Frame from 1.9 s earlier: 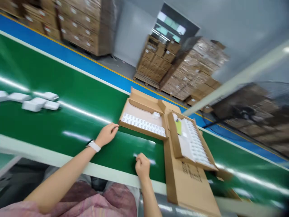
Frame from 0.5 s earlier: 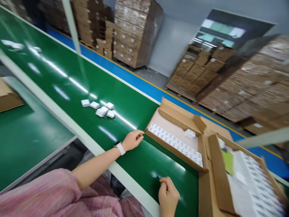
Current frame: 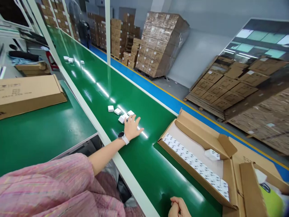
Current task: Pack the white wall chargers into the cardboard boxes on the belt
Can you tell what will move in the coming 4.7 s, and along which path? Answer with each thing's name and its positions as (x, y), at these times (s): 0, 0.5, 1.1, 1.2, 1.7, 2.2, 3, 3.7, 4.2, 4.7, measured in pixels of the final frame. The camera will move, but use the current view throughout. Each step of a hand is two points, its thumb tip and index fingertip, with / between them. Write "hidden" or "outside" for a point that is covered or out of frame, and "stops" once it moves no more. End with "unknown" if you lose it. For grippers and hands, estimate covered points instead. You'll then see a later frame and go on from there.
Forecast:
white wall charger: (129, 122) (141, 142) (161, 174) (163, 174) (161, 173) (163, 180) (158, 178) (162, 184) (172, 196) (182, 202)
white wall charger: (126, 116) (136, 133) (152, 161) (155, 161) (160, 166) (160, 174) (156, 172) (160, 178) (169, 187) (182, 195)
white wall charger: (122, 119) (130, 136) (142, 163) (145, 169) (152, 171) (158, 169) (153, 166) (157, 172) (165, 180) (184, 189)
white wall charger: (111, 108) (111, 108) (111, 108) (111, 108) (111, 108) (111, 108) (111, 108) (111, 108) (162, 172) (183, 167)
white wall charger: (131, 113) (131, 113) (131, 113) (131, 113) (131, 113) (131, 113) (131, 113) (156, 140) (159, 167) (162, 154)
left hand: (142, 129)/(139, 120) (143, 149)/(141, 142) (150, 169)/(155, 159) (154, 166)/(155, 162) (147, 176)/(149, 169) (151, 162)/(150, 165) (130, 141)/(141, 140) (155, 146)/(158, 140) (149, 184)/(160, 172) (157, 172)/(161, 164)

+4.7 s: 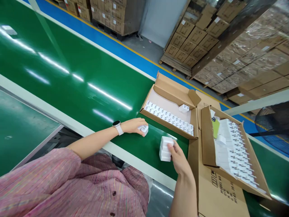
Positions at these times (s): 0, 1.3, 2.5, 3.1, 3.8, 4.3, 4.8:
white wall charger: (144, 129) (128, 117) hidden hidden hidden hidden hidden
left hand: (144, 137)/(146, 130) (142, 132)/(144, 121) (141, 108)/(139, 113) (141, 109)/(139, 114) (141, 108)/(139, 114) (140, 108)/(138, 114) (139, 108)/(136, 112)
right hand: (167, 144)/(162, 141) (153, 94)/(153, 101) (167, 108)/(167, 103) (167, 110)/(165, 107) unknown

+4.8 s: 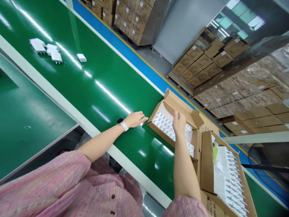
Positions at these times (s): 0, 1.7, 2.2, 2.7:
left hand: (148, 118)/(143, 122) (154, 195)/(155, 181) (156, 198)/(166, 189) (147, 189)/(157, 185)

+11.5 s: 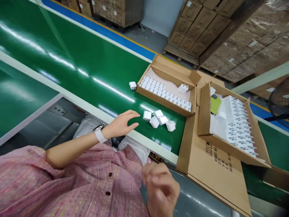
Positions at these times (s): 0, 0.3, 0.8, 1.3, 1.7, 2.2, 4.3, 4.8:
bunch of white wall chargers: (155, 118) (155, 118) (163, 123) (161, 123) (141, 118) (147, 120) (169, 127) (169, 127)
left hand: (139, 125)/(142, 119) (132, 120)/(135, 116) (137, 109)/(143, 98) (123, 74)/(137, 77) (126, 77)/(138, 83) (132, 88)/(139, 92) (144, 143)/(150, 138) (143, 126)/(133, 133)

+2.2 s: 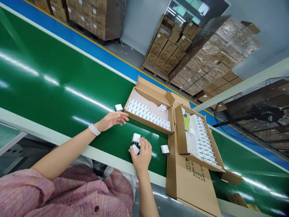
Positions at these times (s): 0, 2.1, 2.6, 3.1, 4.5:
bunch of white wall chargers: (135, 143) (156, 147) stops
left hand: (120, 116)/(127, 117) (141, 183)/(143, 171) (136, 161)/(126, 168) (144, 187)/(140, 177) (146, 181)/(133, 168)
right hand: (132, 148)/(139, 139) (136, 159)/(129, 160) (124, 148)/(127, 149) (138, 148)/(139, 144) (149, 142)/(144, 142)

